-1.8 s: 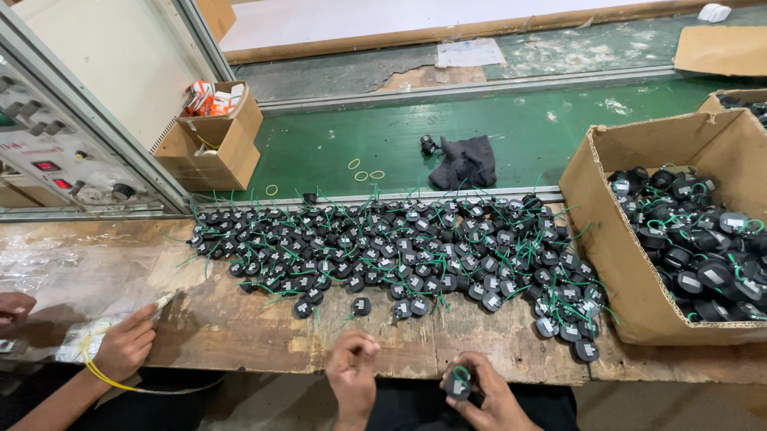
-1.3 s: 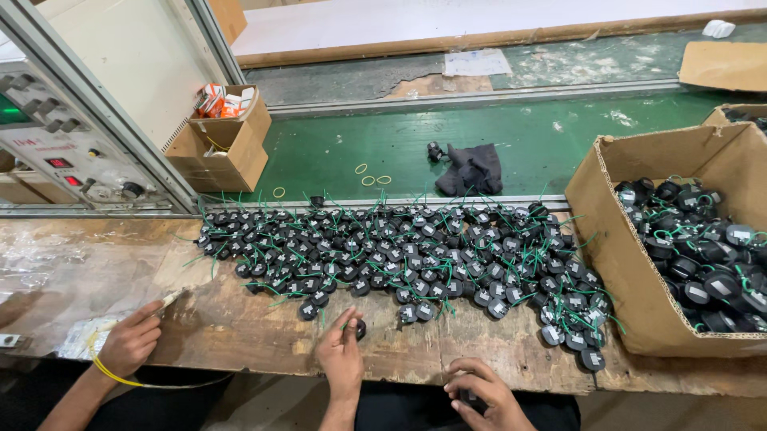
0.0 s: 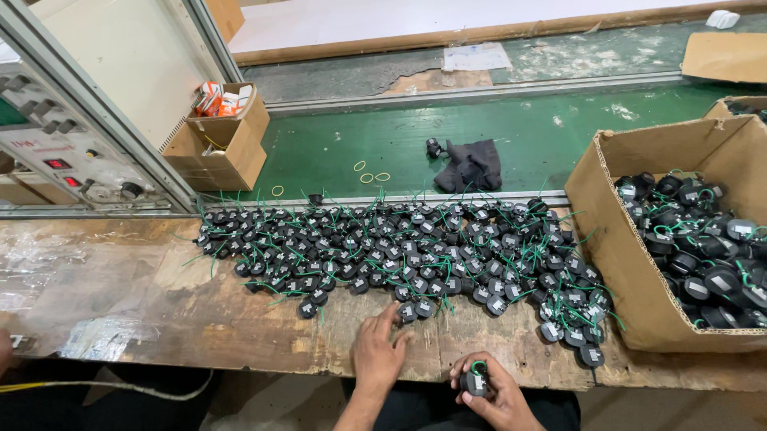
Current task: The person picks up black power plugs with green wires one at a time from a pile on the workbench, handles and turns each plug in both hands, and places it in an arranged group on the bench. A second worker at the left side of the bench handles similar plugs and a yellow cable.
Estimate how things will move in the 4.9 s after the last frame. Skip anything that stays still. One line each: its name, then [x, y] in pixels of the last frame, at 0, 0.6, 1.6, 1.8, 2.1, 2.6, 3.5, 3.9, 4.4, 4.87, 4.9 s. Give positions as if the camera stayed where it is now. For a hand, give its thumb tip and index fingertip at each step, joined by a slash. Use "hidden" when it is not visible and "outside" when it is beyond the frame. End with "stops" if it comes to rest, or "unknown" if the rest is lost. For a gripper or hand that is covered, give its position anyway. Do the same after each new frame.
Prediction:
black plug with green wire: [406, 312] [379, 318] [451, 388] [483, 377] [560, 374] [705, 257] hidden hidden hidden hidden hidden
black plug with green wire: hidden hidden hidden hidden hidden hidden [455, 369] [451, 386] [464, 383] [468, 398] [469, 397]
left hand: [408, 331]/[394, 309] [390, 321]/[385, 305] [446, 373]/[431, 367] [401, 332]/[398, 330] [395, 313]/[386, 288] [409, 313]/[390, 276] [447, 346]/[449, 340] [449, 372]/[440, 364] [440, 366]/[431, 353] [378, 311]/[364, 296] [378, 312]/[366, 298]
right hand: [464, 395]/[464, 369] [463, 388]/[455, 381] [438, 407]/[437, 371] [465, 399]/[464, 375] [522, 377]/[537, 369] [683, 260]/[706, 244] [446, 386]/[440, 348] [450, 401]/[449, 371] [459, 400]/[457, 372] [466, 409]/[453, 378] [467, 408]/[453, 377]

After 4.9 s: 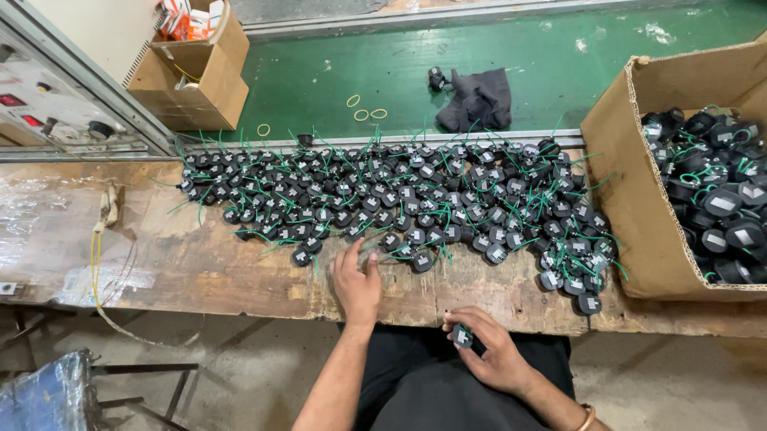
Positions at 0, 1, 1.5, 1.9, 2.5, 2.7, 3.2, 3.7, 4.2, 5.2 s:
black plug with green wire: [421, 261] [421, 261] [421, 261] [421, 261] [421, 261] [421, 261] [421, 302] [467, 336] [650, 296] hidden
black plug with green wire: [389, 242] [371, 250] [381, 281] [463, 342] [478, 340] [474, 336] [477, 327] hidden hidden hidden
black plug with green wire: [405, 253] [405, 253] [405, 253] [405, 253] [405, 253] [405, 253] [405, 253] [405, 253] [405, 253] [458, 332]
left hand: [375, 256]/[363, 242] [351, 252]/[351, 243] [364, 277]/[361, 269] [453, 325]/[457, 317] [406, 286]/[396, 285] [398, 265]/[390, 252] [406, 296]/[406, 286] [457, 339]/[451, 328] [419, 282]/[418, 259] [442, 324]/[448, 315]
right hand: [460, 345]/[448, 319] [451, 353]/[440, 345] [456, 353]/[447, 319] [457, 360]/[448, 331] [463, 354]/[462, 333] [465, 354]/[457, 322] [461, 353]/[458, 313] [460, 357]/[462, 331] [608, 292]/[636, 279] [455, 347]/[440, 326]

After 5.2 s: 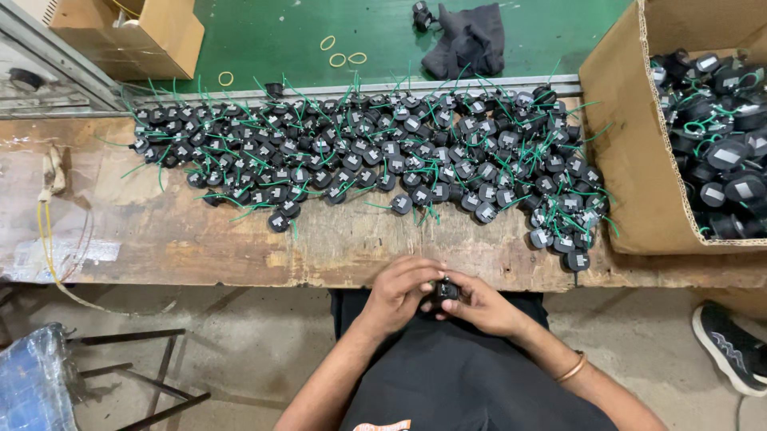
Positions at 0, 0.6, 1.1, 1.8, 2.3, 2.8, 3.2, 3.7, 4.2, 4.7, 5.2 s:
black plug with green wire: [401, 204] [401, 204] [447, 287] [453, 288] hidden hidden hidden hidden hidden hidden hidden
black plug with green wire: [421, 195] [421, 195] [421, 195] [421, 195] [449, 276] [458, 291] hidden hidden hidden hidden hidden
black plug with green wire: [386, 181] [386, 181] [386, 181] [386, 181] [386, 181] [386, 181] [386, 181] [385, 207] [465, 284] [461, 293] [457, 286]
black plug with green wire: hidden hidden hidden hidden [334, 193] [334, 193] [334, 193] [334, 193] [334, 193] [334, 193] [354, 237]
left hand: [429, 283]/[435, 275] [380, 209]/[375, 204] [436, 263]/[433, 255] [415, 215]/[421, 204] [437, 257]/[438, 247] [433, 272]/[418, 268] [363, 213]/[352, 201] [376, 215]/[373, 204] [447, 284]/[440, 277] [346, 223]/[337, 219] [347, 232]/[325, 212]
right hand: [442, 304]/[427, 284] [436, 317]/[424, 277] [436, 302]/[431, 265] [439, 299]/[439, 271] [441, 291]/[437, 263] [447, 306]/[454, 282] [729, 135]/[729, 137] [457, 292]/[456, 254] [442, 296]/[447, 278] [441, 302]/[445, 284] [438, 297]/[439, 261]

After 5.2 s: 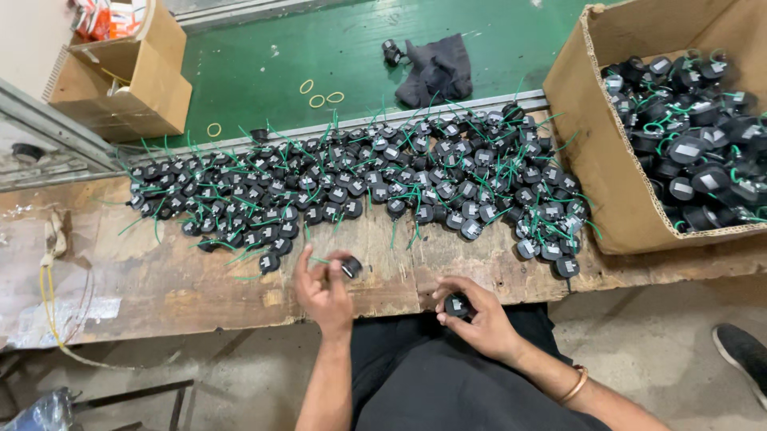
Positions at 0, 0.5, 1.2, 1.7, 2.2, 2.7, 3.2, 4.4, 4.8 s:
black plug with green wire: [350, 267] [447, 305] [526, 286] hidden hidden hidden hidden hidden hidden
black plug with green wire: hidden hidden [317, 213] [310, 244] [443, 311] [439, 308] [455, 318] hidden hidden
left hand: [343, 263]/[320, 245] [430, 305]/[426, 299] [333, 242]/[313, 222] [307, 238]/[301, 227] [430, 287]/[429, 278] [440, 300]/[431, 290] [269, 251]/[251, 240] [356, 258]/[349, 242] [341, 259]/[342, 247]
right hand: [441, 318]/[437, 281] [437, 321]/[436, 302] [516, 298]/[521, 260] [665, 181]/[684, 168] [437, 325]/[429, 280] [437, 327]/[432, 274] [444, 326]/[431, 302] [443, 327]/[433, 321] [441, 324]/[433, 319]

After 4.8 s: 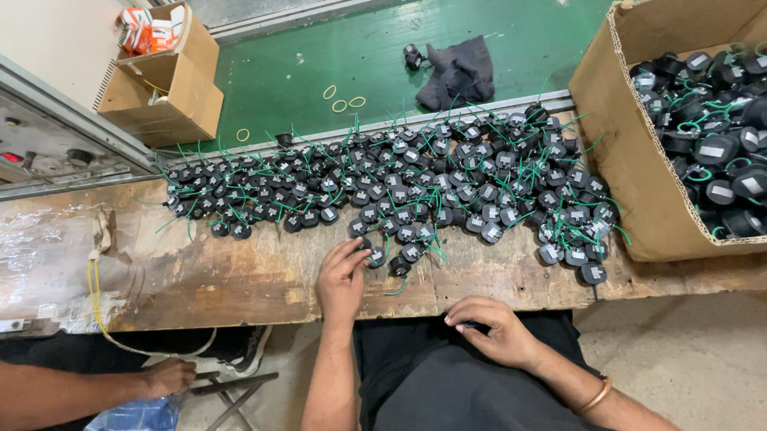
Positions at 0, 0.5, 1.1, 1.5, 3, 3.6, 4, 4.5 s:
black plug with green wire: [399, 266] [411, 273] [449, 299] [441, 306] hidden [465, 288] [467, 282] [472, 281]
black plug with green wire: [375, 257] [371, 268] [371, 268] [371, 268] [455, 304] [452, 312] [455, 302] [464, 306]
left hand: [362, 261]/[363, 250] [403, 259]/[411, 255] [442, 278]/[442, 277] [439, 303]/[425, 296] [445, 293]/[448, 286] [417, 293]/[410, 296] [193, 280]/[190, 283] [191, 296]/[189, 298]
right hand: [461, 329]/[453, 324] [438, 311]/[427, 273] [441, 320]/[433, 288] [445, 313]/[441, 290] [449, 327]/[442, 290] [453, 328]/[445, 301] [457, 325]/[449, 307] [458, 323]/[455, 307]

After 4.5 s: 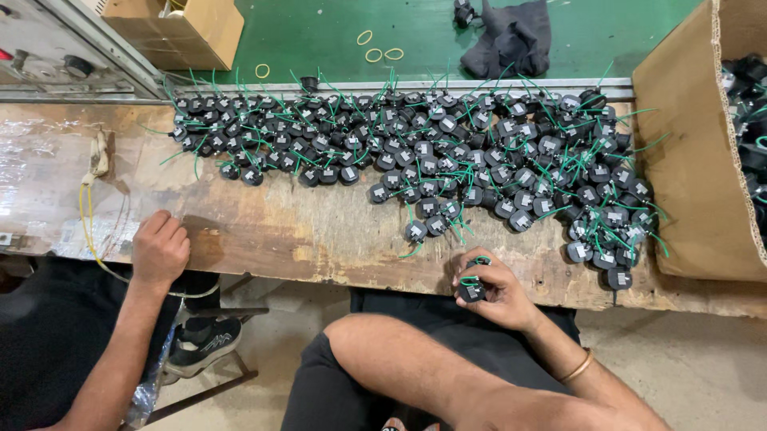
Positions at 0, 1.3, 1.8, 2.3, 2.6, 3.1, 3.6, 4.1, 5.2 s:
black plug with green wire: [471, 289] [476, 287] [695, 302] hidden hidden hidden hidden hidden hidden
bunch of black plugs: [241, 174] [241, 174] [241, 174] [258, 163] [247, 147] [335, 195] [390, 216] [390, 236] [390, 236]
bunch of black plugs: hidden hidden [194, 126] [194, 126] [194, 126] [194, 126] [194, 126] [200, 123] [340, 184]
left hand: [188, 234]/[185, 235] [278, 217]/[272, 221] [344, 223]/[344, 222] [283, 153]/[260, 142] [271, 127]/[251, 115] [346, 190]/[322, 169] [406, 212]/[383, 190] [219, 101]/[185, 88] [359, 184]/[329, 161]
right hand: [458, 303]/[458, 287] [465, 306]/[465, 290] [600, 281]/[632, 276] [638, 223]/[661, 206] [493, 289]/[489, 272] [441, 293]/[434, 281] [429, 298]/[418, 288] [430, 305]/[425, 294] [424, 299]/[423, 290]

